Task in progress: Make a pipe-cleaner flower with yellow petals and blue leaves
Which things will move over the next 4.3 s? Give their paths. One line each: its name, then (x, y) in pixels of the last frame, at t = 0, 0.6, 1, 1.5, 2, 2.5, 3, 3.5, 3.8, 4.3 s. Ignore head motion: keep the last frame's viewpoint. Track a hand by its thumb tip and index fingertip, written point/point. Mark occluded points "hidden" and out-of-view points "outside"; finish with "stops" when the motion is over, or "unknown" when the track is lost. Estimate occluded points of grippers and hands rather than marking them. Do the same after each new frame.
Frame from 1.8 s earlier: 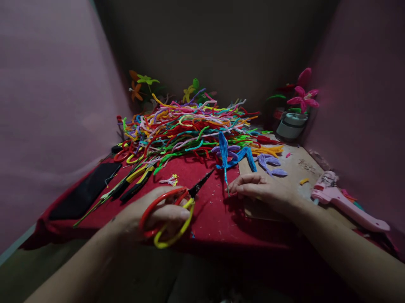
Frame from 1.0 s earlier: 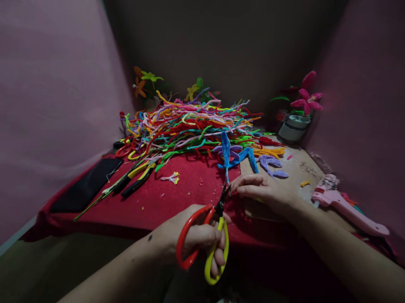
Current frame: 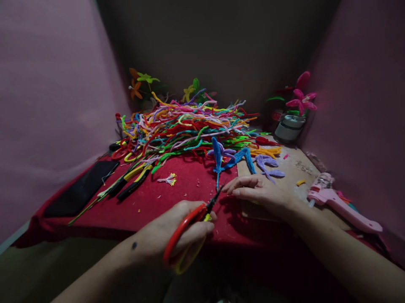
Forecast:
red and yellow handled scissors: (198, 223) (184, 176) stops
yellow tape roll: hidden hidden hidden hidden (249, 193) hidden hidden hidden hidden (253, 201)
left hand: (216, 224)/(206, 236) (226, 183)/(226, 180) (236, 188)/(229, 189) (238, 198)/(229, 196) (233, 194)/(241, 193) (231, 198)/(237, 194) (231, 206)/(231, 209) (231, 218)/(231, 217) (230, 219)/(231, 222) (217, 205)/(215, 209)
right hand: (231, 194)/(227, 195) (236, 192)/(229, 191) (237, 195)/(229, 195) (238, 205)/(228, 205) (237, 199)/(230, 198) (239, 203)/(237, 207) (241, 211)/(239, 213) (238, 219)/(238, 221) (244, 225)/(234, 226) (248, 213)/(244, 211)

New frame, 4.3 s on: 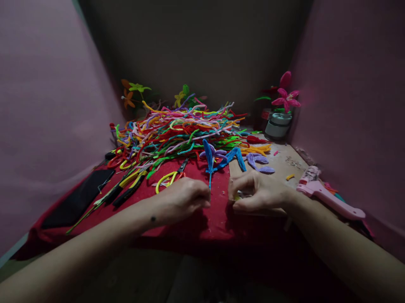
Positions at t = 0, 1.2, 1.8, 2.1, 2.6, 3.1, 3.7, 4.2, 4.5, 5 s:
purple pipe-cleaner flower with blue leaves: (210, 167) (211, 165) (205, 163) (211, 161) (214, 143) (213, 140) (217, 143) (224, 146) (231, 148) (242, 155)
yellow tape roll: (239, 198) (243, 190) stops
left hand: (208, 204)/(206, 208) (214, 163)/(210, 169) (209, 165)/(202, 174) (213, 166)/(207, 174) (221, 146)/(215, 156) (223, 149)/(224, 152) (230, 157)/(225, 164) (233, 161)/(227, 166) (231, 162)/(227, 169) (240, 168)/(236, 179)
right hand: (236, 209)/(233, 208) (236, 182)/(233, 181) (231, 185)/(227, 184) (224, 174)/(215, 175) (220, 166)/(221, 173) (231, 173)/(224, 181) (232, 174)/(224, 182) (226, 172)/(222, 177) (238, 156)/(239, 147) (237, 158)/(240, 155)

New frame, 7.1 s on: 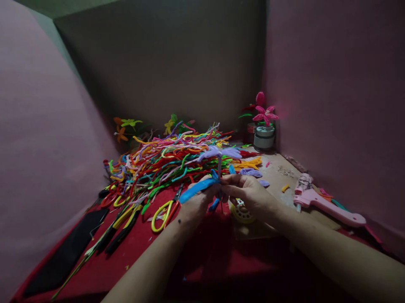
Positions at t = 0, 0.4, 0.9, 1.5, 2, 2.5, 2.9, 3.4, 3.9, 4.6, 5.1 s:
purple pipe-cleaner flower with blue leaves: (218, 175) (219, 176) (222, 176) (231, 169) (232, 168) (239, 162) (225, 175) (217, 181) (239, 154) (254, 146) (242, 150)
left hand: (221, 185)/(222, 189) (216, 184)/(213, 170) (209, 182)/(211, 179) (200, 183)/(209, 183) (205, 187)/(209, 179) (205, 176)/(210, 177) (209, 182)/(220, 193) (215, 196)/(223, 203) (218, 203)/(219, 206) (228, 204)/(226, 209) (230, 206)/(228, 211)
right hand: (220, 188)/(219, 186) (222, 196)/(220, 191) (223, 186)/(226, 189) (227, 177)/(230, 183) (229, 174)/(232, 181) (238, 167)/(237, 170) (230, 184)/(227, 187) (220, 188)/(221, 195) (240, 160)/(240, 167) (255, 151)/(257, 148) (245, 146)/(244, 147)

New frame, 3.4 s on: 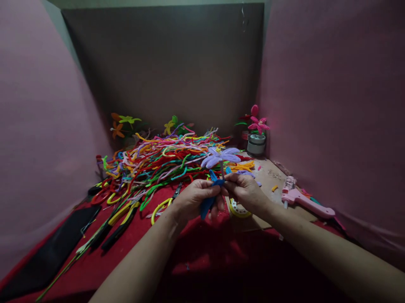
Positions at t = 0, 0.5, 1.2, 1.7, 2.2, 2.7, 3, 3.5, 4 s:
purple pipe-cleaner flower with blue leaves: (221, 177) (238, 156) (248, 151) (239, 154) stops
left hand: (221, 188)/(226, 196) (222, 196)/(221, 199) (229, 198)/(226, 203) (231, 199)/(228, 205) (223, 197)/(228, 200) (213, 201)/(215, 204) (220, 193)/(222, 192) (224, 194)/(226, 196) (226, 191)/(226, 193)
right hand: (222, 183)/(223, 190) (239, 161)/(238, 167) (248, 156)/(250, 153) (242, 150)/(240, 151) (222, 183)/(215, 182) (225, 184)/(220, 191) (227, 183)/(223, 190) (222, 185)/(219, 184) (223, 182)/(221, 185)

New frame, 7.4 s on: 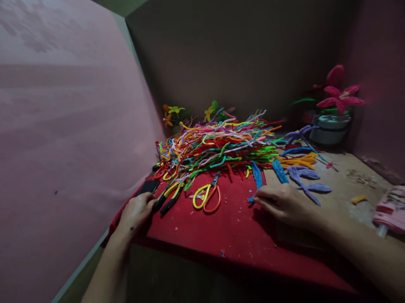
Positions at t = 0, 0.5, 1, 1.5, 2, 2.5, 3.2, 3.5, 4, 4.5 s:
thin green wire stem: hidden hidden hidden (240, 175) (261, 169) (261, 181) (256, 187) (257, 185) (259, 180) (262, 174)
left hand: (156, 199)/(157, 202) (163, 191)/(162, 197) (162, 184)/(158, 191) (234, 169)/(232, 169) (247, 162)/(245, 154) (256, 185)/(255, 188) (256, 189)/(254, 194) (254, 187)/(256, 193) (258, 184)/(259, 188) (256, 181)/(255, 181)
right hand: (257, 201)/(259, 207) (257, 199)/(259, 206) (257, 199)/(257, 204) (260, 187)/(252, 181) (268, 175)/(265, 176) (262, 185)/(262, 190) (269, 189)/(264, 193) (267, 188)/(265, 196) (266, 183)/(262, 187) (267, 173)/(262, 171)

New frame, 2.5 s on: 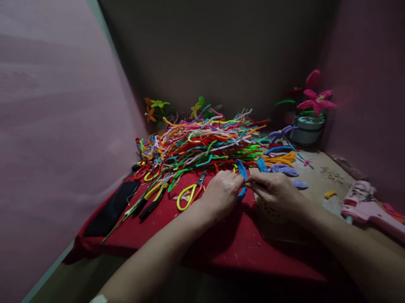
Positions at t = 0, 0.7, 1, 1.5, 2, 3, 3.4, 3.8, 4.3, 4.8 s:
red and yellow handled scissors: (192, 193) (192, 193) (192, 193) (192, 193) (192, 193) (198, 192) (213, 194) (215, 198) stops
thin green wire stem: (247, 180) (242, 186) (243, 184) (245, 179) (248, 173) (260, 177) (260, 176) (258, 179) (255, 186) (256, 187)
small bunch of yellow-tipped flower stamens: (184, 197) (184, 197) (184, 197) (184, 197) (184, 197) (184, 197) (184, 197) (182, 198) (212, 170) (246, 162)
left hand: (242, 184)/(241, 187) (242, 188)/(240, 194) (240, 186)/(242, 193) (244, 183)/(245, 187) (242, 181)/(241, 180) (191, 200)/(188, 199) (205, 198)/(204, 198) (180, 198)/(178, 201) (215, 178)/(213, 176) (247, 172)/(243, 170)
right hand: (248, 184)/(248, 189) (254, 188)/(249, 192) (253, 187)/(251, 195) (252, 182)/(248, 186) (253, 172)/(248, 171) (259, 166)/(257, 169) (258, 167)/(257, 169) (256, 169)/(256, 172) stops

